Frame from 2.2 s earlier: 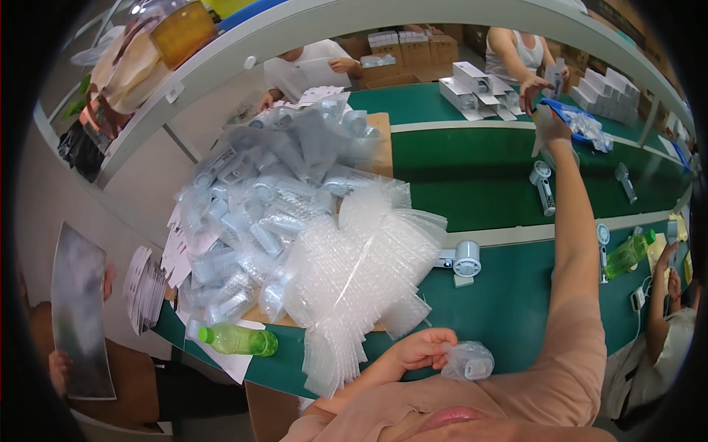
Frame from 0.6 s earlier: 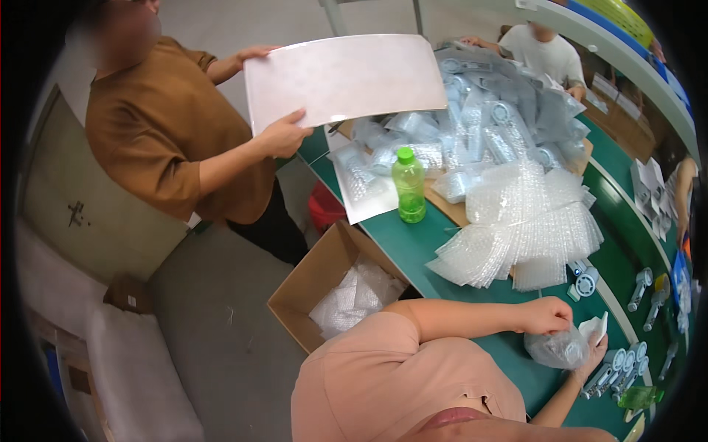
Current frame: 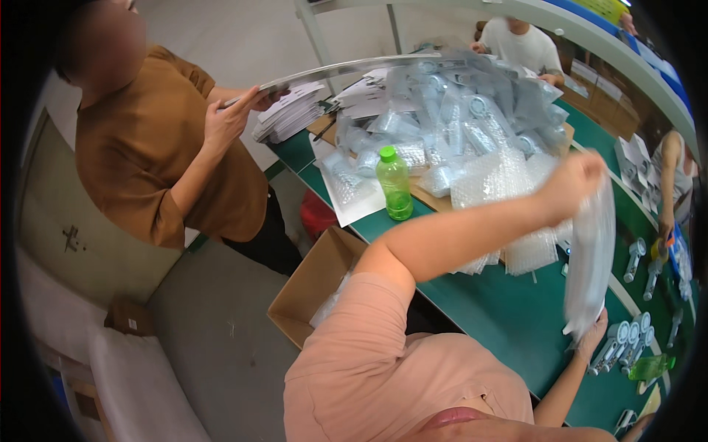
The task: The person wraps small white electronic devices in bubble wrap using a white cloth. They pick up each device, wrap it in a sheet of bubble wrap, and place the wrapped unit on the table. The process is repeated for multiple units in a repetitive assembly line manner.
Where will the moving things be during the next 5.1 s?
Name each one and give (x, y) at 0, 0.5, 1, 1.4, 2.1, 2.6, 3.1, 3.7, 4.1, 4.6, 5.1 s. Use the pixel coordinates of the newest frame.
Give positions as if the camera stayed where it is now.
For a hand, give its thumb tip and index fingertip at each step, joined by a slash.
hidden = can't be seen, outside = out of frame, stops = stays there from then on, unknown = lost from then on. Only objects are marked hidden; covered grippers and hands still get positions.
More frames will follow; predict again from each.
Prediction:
bubble-wrapped handheld fan: (589, 260) (487, 112) (511, 129) hidden hidden hidden hidden hidden hidden hidden hidden
white cloth: (586, 324) (583, 313) (584, 317) (603, 336) (589, 315) (592, 321) (592, 319) (591, 321) (591, 319) (595, 319) (630, 250)
left hand: (601, 176)/(601, 180) (483, 143)/(476, 125) (522, 259)/(531, 240) (474, 262)/(482, 255) (542, 353)/(541, 353) (540, 354)/(539, 353) (538, 356)/(538, 354) (536, 357)/(536, 356) (536, 358)/(536, 356) (542, 351)/(542, 351) (533, 347)/(535, 346)
right hand: (593, 304)/(592, 300) (593, 307)/(592, 304) (597, 312)/(596, 308) (611, 319)/(607, 306) (608, 322)/(604, 311) (611, 324)/(606, 315) (612, 323)/(606, 313) (611, 323)/(605, 314) (611, 322)/(606, 313) (613, 327)/(608, 311) (635, 249)/(635, 253)

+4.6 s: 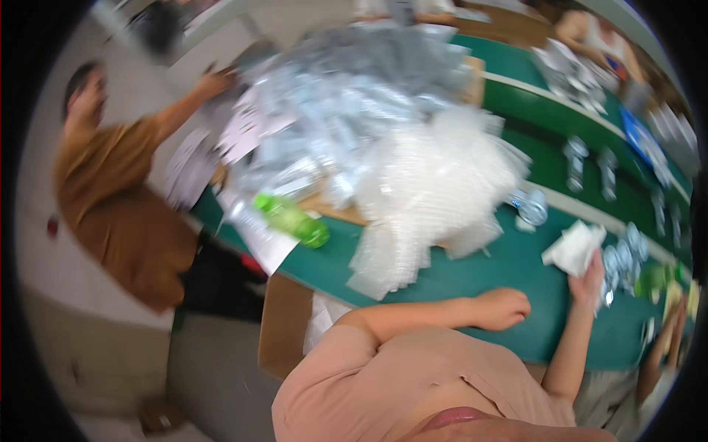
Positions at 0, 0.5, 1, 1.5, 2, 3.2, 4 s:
white cloth: (574, 248) (585, 160) (556, 190) (536, 289) (512, 259) (487, 312) (509, 313)
bundle of bubble wrap bags: (434, 193) (434, 193) (434, 193) (434, 193) (434, 193) (434, 193) (444, 205)
light blue handheld fan: (575, 161) (575, 161) (577, 180) (523, 271) (490, 304) (518, 285) (548, 295)
left hand: (523, 316)/(524, 315) (513, 314)/(515, 312) (518, 293)/(520, 289) (519, 296)/(517, 262) (494, 306)/(488, 302) (402, 321)/(406, 313) (419, 250)/(418, 236)
right hand: (596, 248)/(586, 234) (591, 159)/(592, 160) (578, 188)/(572, 182) (554, 291)/(543, 277) (508, 279)/(509, 257) (494, 313)/(497, 292) (521, 315)/(517, 292)

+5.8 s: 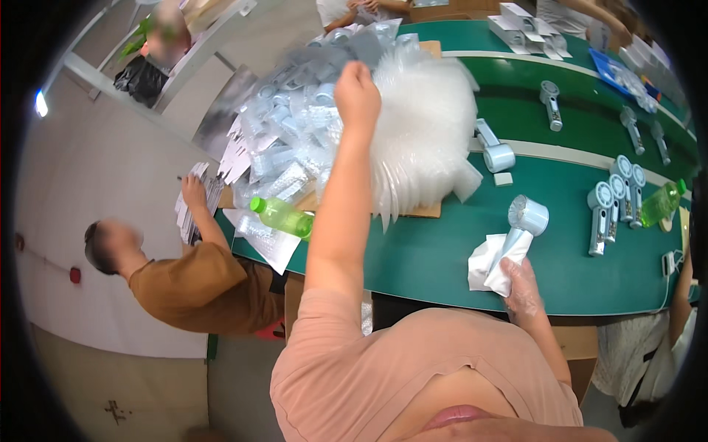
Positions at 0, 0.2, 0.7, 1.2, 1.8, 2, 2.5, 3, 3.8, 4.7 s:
bundle of bubble wrap bags: (415, 130) (354, 82) (325, 118) (310, 122) (309, 118) (319, 119) (319, 127) stops
light blue handheld fan: (521, 229) (519, 226) (523, 224) (518, 225) (517, 224) (519, 224) (502, 226) (484, 238) (473, 243) (486, 220)
bubble wrap bag: hidden hidden hidden hidden hidden (374, 160) (427, 180) (437, 192) (435, 192) (475, 191)
left hand: (365, 68)/(366, 69) (277, 29)/(277, 29) (290, 90)/(287, 77) (380, 136)/(379, 133) (367, 153)/(361, 152) (375, 131)/(370, 134) (442, 217)/(439, 213) (462, 225)/(466, 225) (453, 235)/(455, 231) (470, 234)/(471, 233)
right hand: (505, 258)/(498, 242) (505, 257)/(497, 244) (510, 255)/(499, 244) (502, 256)/(497, 243) (500, 256)/(495, 242) (501, 255)/(495, 242) (497, 258)/(494, 249) (495, 262)/(491, 259) (485, 256)/(486, 249) (495, 242)/(501, 227)

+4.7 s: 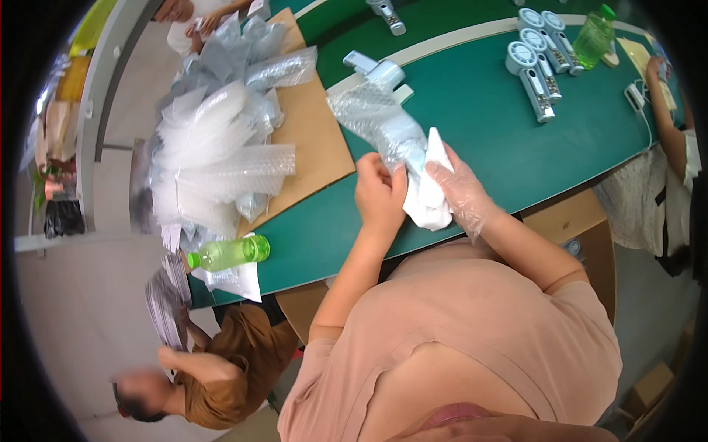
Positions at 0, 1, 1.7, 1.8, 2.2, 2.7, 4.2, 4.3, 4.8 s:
white cloth: (430, 186) (473, 116) (458, 65) (463, 67) (448, 61) (450, 77) (436, 99) (442, 106) (413, 123)
light blue handheld fan: (407, 146) (344, 84) hidden hidden hidden hidden hidden hidden hidden
bubble wrap bag: (378, 124) (331, 73) hidden hidden hidden hidden hidden hidden hidden
light blue handheld fan: (387, 13) (387, 13) (387, 13) (387, 13) (370, 3) (451, 95) (438, 134) (436, 132) (395, 115)
left hand: (398, 169)/(398, 167) (254, 50)/(264, 50) (296, 46)/(286, 37) (358, 42)/(348, 29) (373, 23)/(367, 23) (403, 121)/(406, 101) (447, 180)/(426, 160) (436, 181)/(416, 157) (431, 161)/(402, 143)
right hand: (427, 162)/(429, 143) (462, 80)/(456, 89) (487, 43)/(461, 37) (480, 44)/(456, 39) (484, 46)/(457, 38) (452, 61)/(444, 59) (435, 120)/(426, 91) (435, 97)/(426, 91) (443, 94)/(412, 98)

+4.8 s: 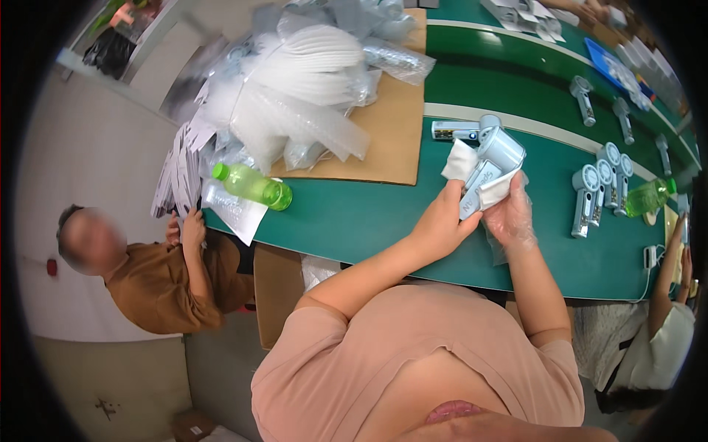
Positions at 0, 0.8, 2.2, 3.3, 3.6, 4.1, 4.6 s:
white cloth: (481, 177) (462, 203) (459, 243) (500, 247) (468, 250) (473, 255) (501, 232)
light blue handheld fan: (491, 168) (484, 165) (438, 212) (497, 207) (456, 214) (457, 198) (484, 194)
bubble wrap bag: hidden (319, 124) (374, 176) (417, 175) (409, 168) (430, 167) (459, 155)
left hand: (478, 215)/(464, 187) (360, 153)/(359, 148) (410, 192)/(410, 194) (435, 195)/(434, 198) (430, 188)/(431, 191) (474, 220)/(474, 215) (356, 274)/(354, 266)
right hand: (518, 171)/(491, 157) (456, 204)/(459, 184) (457, 228)/(456, 224) (516, 236)/(510, 227) (467, 241)/(462, 229) (476, 232)/(476, 225) (506, 215)/(504, 212)

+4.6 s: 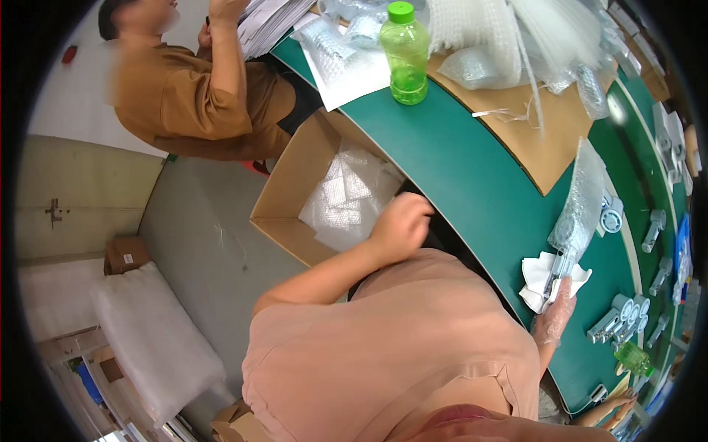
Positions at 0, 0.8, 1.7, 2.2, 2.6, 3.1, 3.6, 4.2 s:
white cloth: (550, 281) (545, 266) (533, 274) (546, 279) (563, 312) (562, 281) (646, 264) (643, 207)
light blue handheld fan: (569, 245) (557, 229) (583, 248) (580, 248) (611, 284) (587, 108) (574, 87) (574, 87)
bubble wrap bag: (580, 201) (564, 178) (596, 222) (585, 217) (609, 279) (584, 111) (570, 87) (570, 87)
light blue handheld fan: (654, 230) (654, 230) (654, 230) (654, 230) (654, 230) (654, 230) (654, 230) (648, 202)
open cardboard box: (330, 193) (291, 240) (528, 328) stops
left hand: (422, 219)/(428, 211) (273, 296)/(272, 297) (542, 276)/(549, 266) (567, 255)/(571, 251) (606, 246)/(601, 242) (567, 115)/(570, 99) (559, 136)/(561, 108) (572, 138)/(575, 118)
right hand: (566, 275)/(562, 268) (562, 257)/(564, 249) (564, 274)/(558, 255) (568, 258)/(564, 248) (605, 282)/(602, 279) (596, 269)/(592, 262) (661, 284)/(665, 270) (644, 205)/(649, 209)

